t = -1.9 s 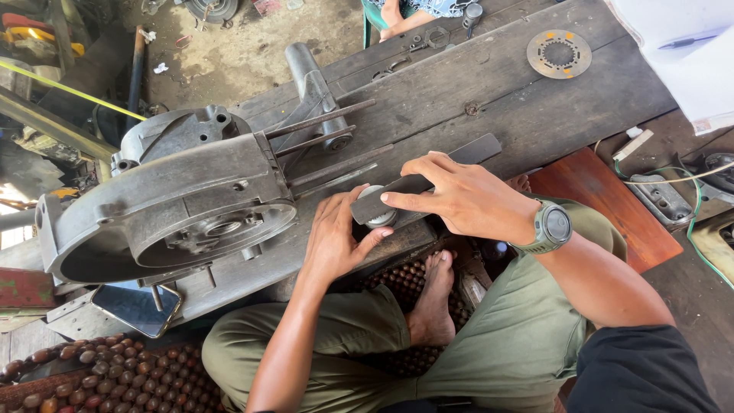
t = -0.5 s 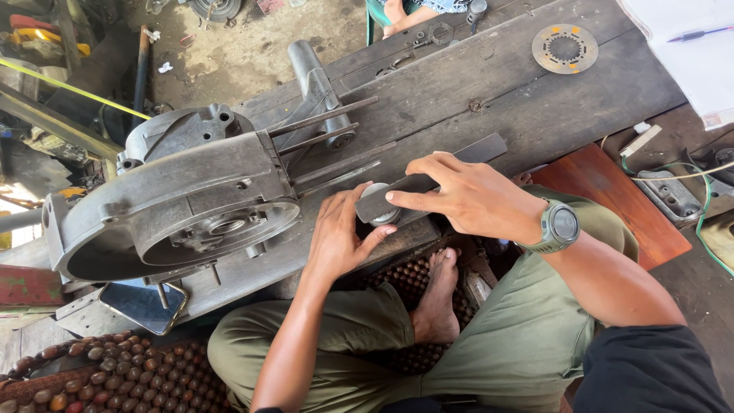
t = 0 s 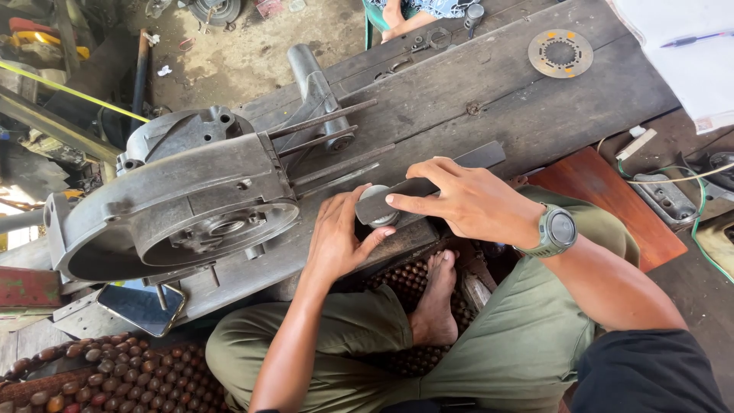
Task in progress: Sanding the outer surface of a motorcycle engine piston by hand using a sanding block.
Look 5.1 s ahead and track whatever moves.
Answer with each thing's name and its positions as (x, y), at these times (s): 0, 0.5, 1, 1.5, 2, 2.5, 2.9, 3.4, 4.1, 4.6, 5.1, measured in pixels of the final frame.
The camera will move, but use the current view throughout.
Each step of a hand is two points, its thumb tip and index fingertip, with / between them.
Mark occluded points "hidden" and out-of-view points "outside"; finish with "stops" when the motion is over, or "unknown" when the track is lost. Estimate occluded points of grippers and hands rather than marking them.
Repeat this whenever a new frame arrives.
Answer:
right hand: (431, 197)/(396, 200) (430, 196)/(394, 201) (428, 197)/(392, 200) (436, 194)/(391, 198) (442, 185)/(395, 190) (433, 195)/(390, 201) (436, 191)/(390, 198) (437, 188)/(392, 192) (424, 196)/(388, 202) (430, 188)/(392, 192) (425, 193)/(386, 197)

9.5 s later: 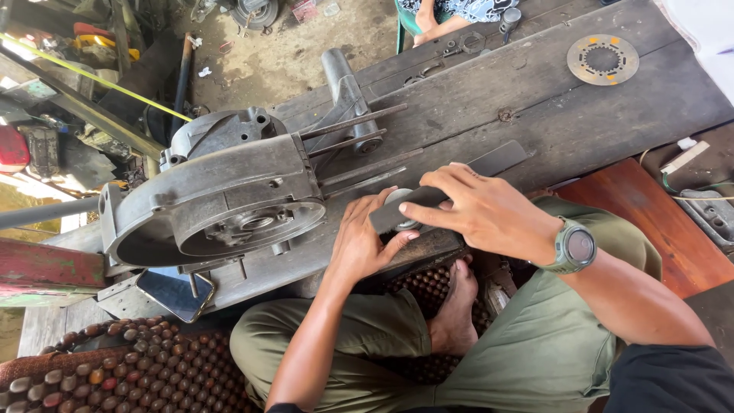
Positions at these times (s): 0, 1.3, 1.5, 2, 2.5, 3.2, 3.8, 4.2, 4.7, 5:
long flat dark grey sanding block: (448, 187) (458, 182) (453, 188) (455, 177) (448, 188) (448, 187) (457, 173) (454, 180) (450, 185) (449, 189)
right hand: (442, 205)/(408, 209) (454, 201)/(421, 204) (449, 206)/(417, 211) (452, 196)/(424, 201) (448, 205)/(422, 214) (456, 207)/(413, 213) (476, 199)/(419, 194) (469, 204)/(416, 202) (447, 208)/(412, 212) (446, 209)/(410, 213)

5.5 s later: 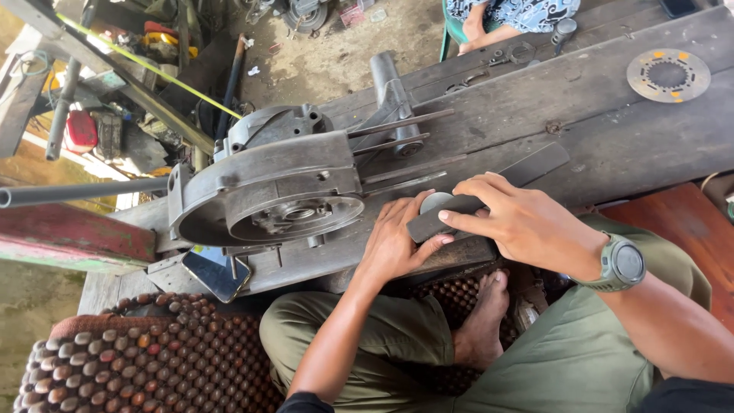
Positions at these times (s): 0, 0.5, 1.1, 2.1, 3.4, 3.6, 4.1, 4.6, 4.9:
right hand: (492, 211)/(449, 214) (510, 209)/(455, 204) (501, 214)/(452, 214) (503, 208)/(451, 208) (493, 203)/(453, 204) (505, 204)/(455, 205) (505, 207)/(452, 203) (501, 209)/(450, 205) (501, 214)/(450, 210)

